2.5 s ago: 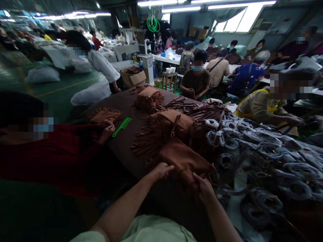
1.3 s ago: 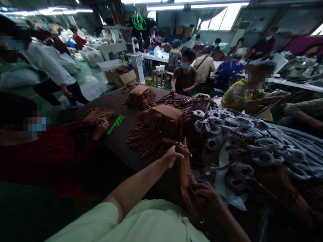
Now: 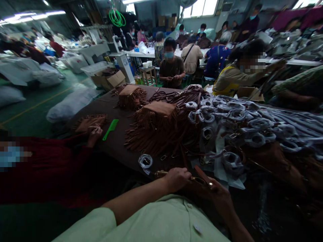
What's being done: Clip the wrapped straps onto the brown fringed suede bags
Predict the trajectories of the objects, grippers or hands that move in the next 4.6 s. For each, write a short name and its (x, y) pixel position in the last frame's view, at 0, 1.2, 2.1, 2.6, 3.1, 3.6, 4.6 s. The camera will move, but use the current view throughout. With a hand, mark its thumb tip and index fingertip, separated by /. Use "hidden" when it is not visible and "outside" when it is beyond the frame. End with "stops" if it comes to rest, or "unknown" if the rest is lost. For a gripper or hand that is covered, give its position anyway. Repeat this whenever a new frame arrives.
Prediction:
brown fringed suede bag: (192, 184) (189, 187) (194, 191) (195, 187) (195, 186) stops
left hand: (189, 182)/(190, 180) (167, 174)/(169, 172) (194, 175)/(196, 175) (196, 190)/(203, 193) unknown
right hand: (204, 187)/(203, 179) (214, 201)/(208, 198) (203, 210)/(201, 209) (203, 207)/(201, 206) (203, 206)/(201, 205) (202, 206)/(201, 205) (204, 202)/(202, 203)

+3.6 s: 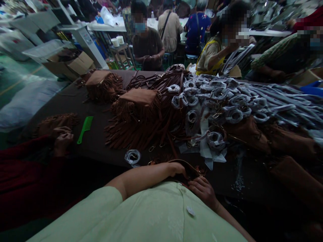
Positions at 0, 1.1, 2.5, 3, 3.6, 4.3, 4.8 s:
brown fringed suede bag: (184, 171) (184, 170) (193, 168) (189, 169) stops
right hand: (190, 189)/(189, 189) (191, 186)/(190, 186) (238, 149)/(239, 151) (216, 158)/(214, 158) (229, 155)/(228, 153) (213, 162)/(213, 163) (198, 164)/(197, 164)

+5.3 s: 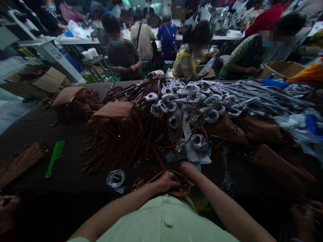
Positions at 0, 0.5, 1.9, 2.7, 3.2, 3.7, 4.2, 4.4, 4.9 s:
brown fringed suede bag: (173, 185) (168, 183) (162, 183) (161, 185) (159, 188) (158, 186) (159, 187) (160, 189) (161, 191)
coiled strap in white wrap: (116, 179) (116, 179) (116, 179) (115, 179) (123, 160) (140, 162) (153, 165) (150, 170) (148, 170)
left hand: (180, 186)/(180, 185) (181, 184)/(180, 182) (172, 180)/(174, 177) (109, 190)/(114, 184) (123, 171)/(121, 168) (149, 170)/(148, 164) (164, 168)/(167, 165) (168, 171)/(171, 168) (168, 175)/(171, 173)
right hand: (182, 172)/(182, 173) (181, 179)/(180, 182) unknown

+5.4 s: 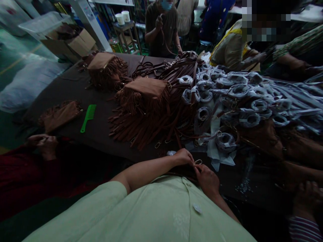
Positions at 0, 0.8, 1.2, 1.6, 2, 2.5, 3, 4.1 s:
brown fringed suede bag: (182, 173) (189, 175) (189, 175) (187, 175) (187, 175) (188, 175) (189, 175) (179, 174)
left hand: (196, 166)/(195, 163) (200, 160)/(198, 160) (200, 163)/(198, 161) stops
right hand: (196, 167)/(195, 167) (213, 170)/(207, 164) (208, 164)/(206, 161) (201, 164)/(199, 163) (201, 164)/(199, 163) (200, 164)/(200, 163) (199, 165)/(199, 164) (198, 165)/(197, 163)

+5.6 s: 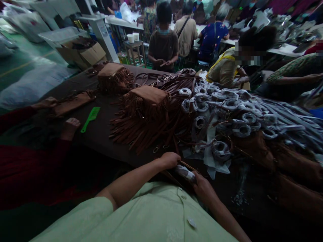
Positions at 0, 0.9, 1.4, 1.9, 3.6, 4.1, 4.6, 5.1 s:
brown fringed suede bag: (178, 179) (175, 173) (181, 177) (186, 178) hidden hidden hidden hidden
brown fringed suede bag: (149, 96) (149, 96) (149, 96) (149, 96) (149, 96) (160, 119) (174, 144) (180, 164)
left hand: (178, 163)/(180, 164) (159, 167)/(162, 161) (161, 169)/(160, 162) (168, 165)/(170, 164) (162, 135)/(159, 133) unknown
right hand: (192, 183)/(188, 176) (161, 164)/(164, 162) (165, 167)/(162, 165) (172, 167)/(171, 165) unknown

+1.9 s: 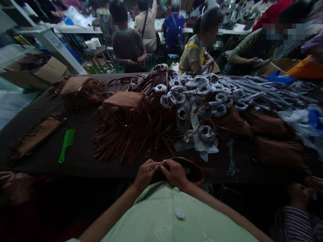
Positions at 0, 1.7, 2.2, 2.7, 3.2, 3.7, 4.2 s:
brown fringed suede bag: (124, 101) (124, 101) (143, 121) (163, 142) (174, 160) (185, 160) (168, 146)
left hand: (159, 166)/(162, 163) (147, 139)/(145, 137) unknown

